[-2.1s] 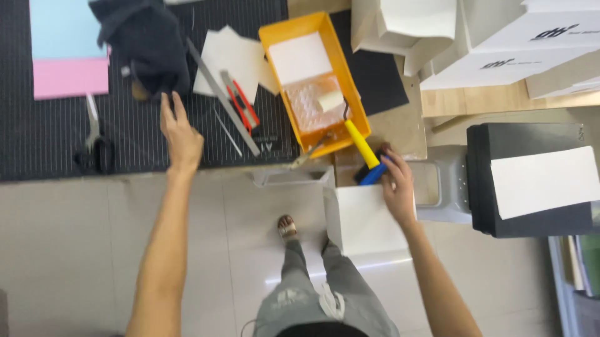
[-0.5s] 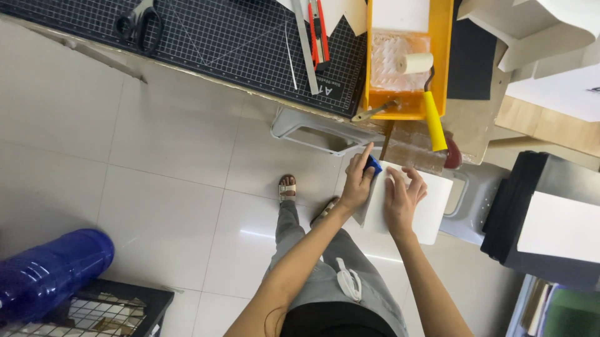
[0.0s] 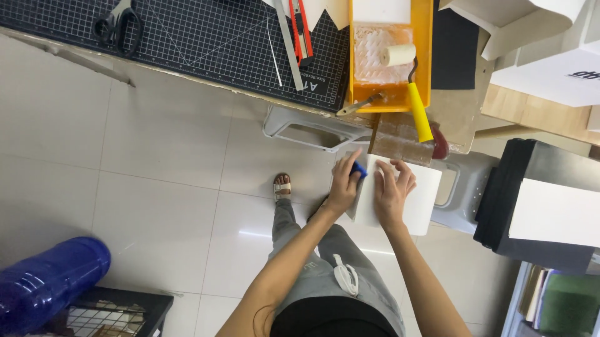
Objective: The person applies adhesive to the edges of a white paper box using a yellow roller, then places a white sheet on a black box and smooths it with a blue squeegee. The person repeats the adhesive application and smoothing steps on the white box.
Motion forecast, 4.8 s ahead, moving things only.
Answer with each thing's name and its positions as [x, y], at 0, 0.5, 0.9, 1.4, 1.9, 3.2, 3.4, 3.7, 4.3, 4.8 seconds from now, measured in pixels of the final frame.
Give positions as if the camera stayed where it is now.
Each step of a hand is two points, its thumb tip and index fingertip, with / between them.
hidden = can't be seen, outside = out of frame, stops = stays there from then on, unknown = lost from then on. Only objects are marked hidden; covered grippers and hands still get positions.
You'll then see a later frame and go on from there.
blue squeegee: [358, 169] [356, 192] [355, 200] [355, 195] [343, 208] [361, 209] [377, 169] [379, 177] [424, 179] [370, 190]
white paper box: [396, 195] [396, 193] [396, 195] [397, 197] [405, 202] [395, 197] [393, 198] [399, 199] [405, 197] [419, 195]
left hand: [359, 171]/[359, 149] [358, 192]/[360, 171] [359, 199]/[361, 178] [356, 198]/[358, 176] [339, 198]/[347, 178] [368, 218]/[355, 187] [370, 218]/[355, 186] [371, 219]/[354, 184] [376, 156]/[389, 169] [385, 157]/[392, 171]
right hand: [376, 172]/[378, 163] [377, 173]/[378, 164] [377, 173]/[379, 165] [378, 173]/[380, 165] [393, 199]/[379, 184] [371, 204]/[358, 199] [382, 181]/[373, 168] [384, 185]/[379, 170] [409, 183]/[425, 172] [376, 201]/[384, 185]

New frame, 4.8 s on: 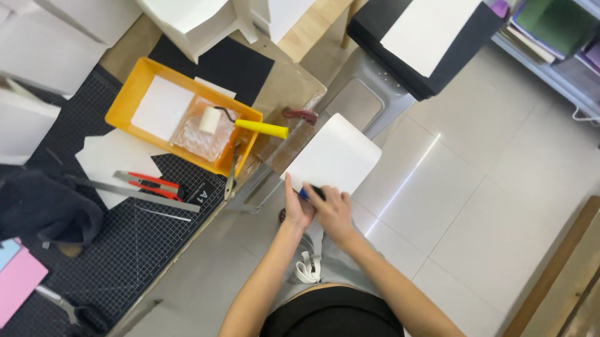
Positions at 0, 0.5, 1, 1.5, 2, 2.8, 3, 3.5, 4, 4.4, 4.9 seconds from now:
blue squeegee: [310, 193] [368, 156] [329, 196] [310, 149] [296, 159] [279, 187] [310, 202] [288, 178] [293, 177] [292, 183] [354, 158]
white paper box: [332, 159] [331, 164] [333, 162] [328, 165] [322, 169] [327, 168] [326, 166] [327, 166] [325, 165] [330, 164] [330, 168]
left hand: [287, 171]/[306, 166] [297, 171]/[295, 172] [298, 172]/[294, 172] [310, 172]/[284, 180] [297, 173]/[283, 180] [284, 163]/[300, 169] [288, 162]/[279, 173] [287, 163]/[271, 173] [271, 172]/[297, 167] [274, 169]/[298, 164] [294, 172]/[303, 169]
right hand: [323, 193]/[312, 180] [361, 172]/[361, 159] [334, 194]/[331, 187] [312, 143]/[307, 144] [302, 169]/[285, 162] [286, 189]/[279, 188] [310, 198]/[301, 198] [298, 181]/[288, 180] [321, 164]/[315, 151] [314, 162]/[312, 154] [348, 171]/[348, 154]

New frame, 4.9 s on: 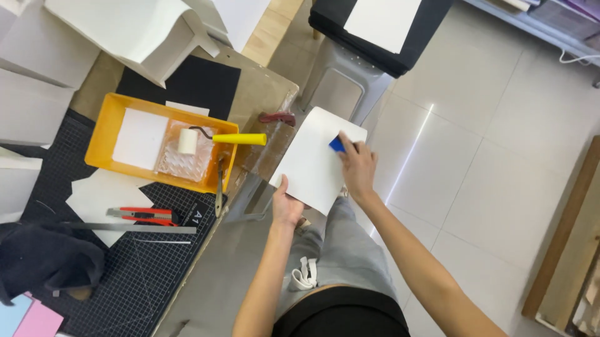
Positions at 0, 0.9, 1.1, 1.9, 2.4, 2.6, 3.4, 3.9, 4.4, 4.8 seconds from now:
blue squeegee: [339, 144] [329, 187] [326, 194] [354, 154] [315, 132] [319, 136] [282, 163] [290, 169] [343, 153] [340, 185]
left hand: [282, 170]/[292, 165] [284, 168]/[293, 164] [284, 169]/[292, 164] [291, 184]/[283, 174] [295, 184]/[289, 183] [293, 184]/[287, 182] [290, 188]/[284, 182] [289, 188]/[279, 173] [287, 187]/[278, 176] [297, 190]/[284, 173]
right hand: [336, 158]/[333, 141] [339, 188]/[328, 178] [337, 192]/[325, 184] [345, 160]/[352, 147] [317, 134]/[307, 130] [324, 141]/[315, 135] [284, 166]/[271, 163] [302, 167]/[288, 154] [341, 164]/[345, 150] [341, 156]/[332, 167]

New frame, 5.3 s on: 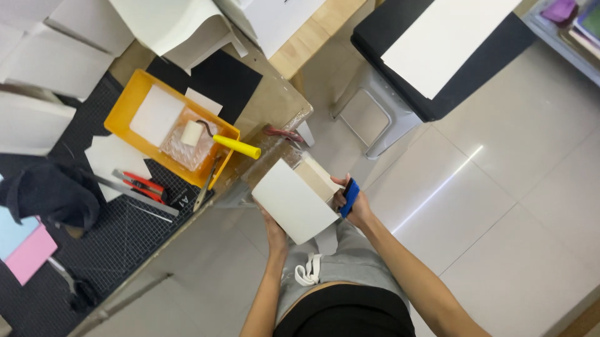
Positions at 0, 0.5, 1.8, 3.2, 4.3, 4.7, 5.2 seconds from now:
blue squeegee: [349, 198] [354, 210] [377, 165] [282, 192] [289, 201] [327, 183] [297, 212]
left hand: [260, 210]/[255, 193] [270, 206]/[249, 193] [322, 162]/[305, 142] [295, 228]/[299, 233] [303, 226]/[271, 217] stops
right hand: [349, 174]/[331, 178] [341, 193]/[347, 201] [379, 145]/[360, 153] [276, 188]/[272, 179] [299, 203]/[290, 198] [320, 191]/[324, 176] [301, 211]/[296, 200]

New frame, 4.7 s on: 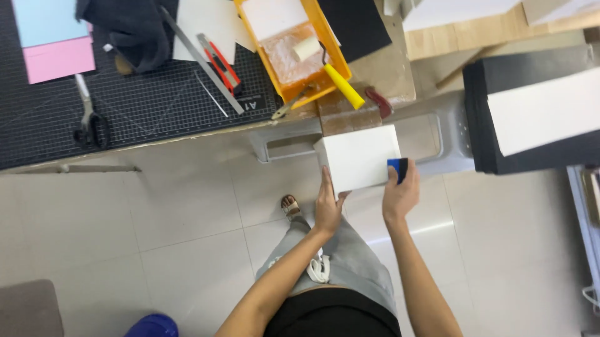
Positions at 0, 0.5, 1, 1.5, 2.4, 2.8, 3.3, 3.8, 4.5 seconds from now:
blue squeegee: [397, 168] [355, 178] [350, 137] [350, 181] [367, 145] [392, 129] [340, 174] [409, 173] [407, 146]
white paper box: [360, 159] [364, 158] [363, 163] [367, 160] [367, 157] [363, 159] [370, 158] [367, 158] [376, 159]
left hand: [350, 191]/[325, 167] [353, 192]/[326, 166] [355, 153]/[332, 155] [346, 137]/[334, 148] [332, 122]/[336, 144] [328, 129]/[351, 137] [345, 144]/[349, 148] [345, 153]/[331, 150] [378, 161]/[416, 123]
right hand: [385, 172]/[400, 161] [359, 178]/[363, 166] [347, 142]/[344, 128] [350, 178]/[346, 171] [369, 149]/[374, 135] [378, 135]/[388, 123] [347, 176]/[352, 166] [397, 179]/[407, 165] [408, 149]/[406, 145]

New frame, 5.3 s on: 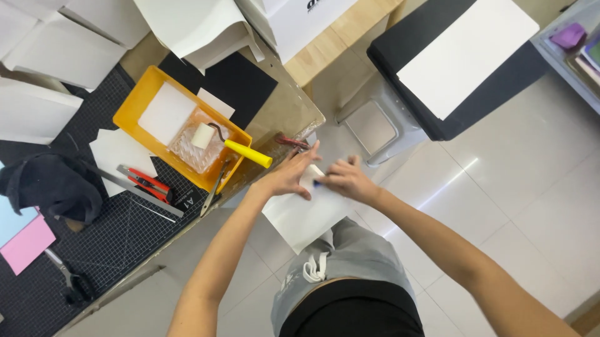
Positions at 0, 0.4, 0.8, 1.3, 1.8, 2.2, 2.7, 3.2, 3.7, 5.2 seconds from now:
blue squeegee: [321, 182] [291, 177] [307, 174] [300, 171] [266, 200] [274, 230] [342, 200] [311, 222] [285, 234] [332, 161]
white paper box: [307, 208] [310, 206] [307, 203] [307, 206] [305, 208] [306, 213] [305, 204] [304, 202] [303, 202] [308, 194]
left hand: [310, 204]/[317, 144] [293, 179]/[290, 169] [309, 178]/[312, 157] [298, 178]/[304, 154] [264, 205]/[270, 185] [273, 239]/[259, 218] [309, 235]/[270, 219] [306, 240]/[262, 226] [307, 239]/[257, 229] [335, 215]/[316, 177]
right hand: [323, 184]/[320, 184] [305, 200]/[296, 184] [320, 212]/[324, 190] [320, 214]/[326, 190] [320, 214]/[324, 190] [282, 235]/[280, 218] [344, 206]/[351, 187] [312, 234]/[308, 221] [282, 235]/[274, 232] [329, 171]/[324, 155]

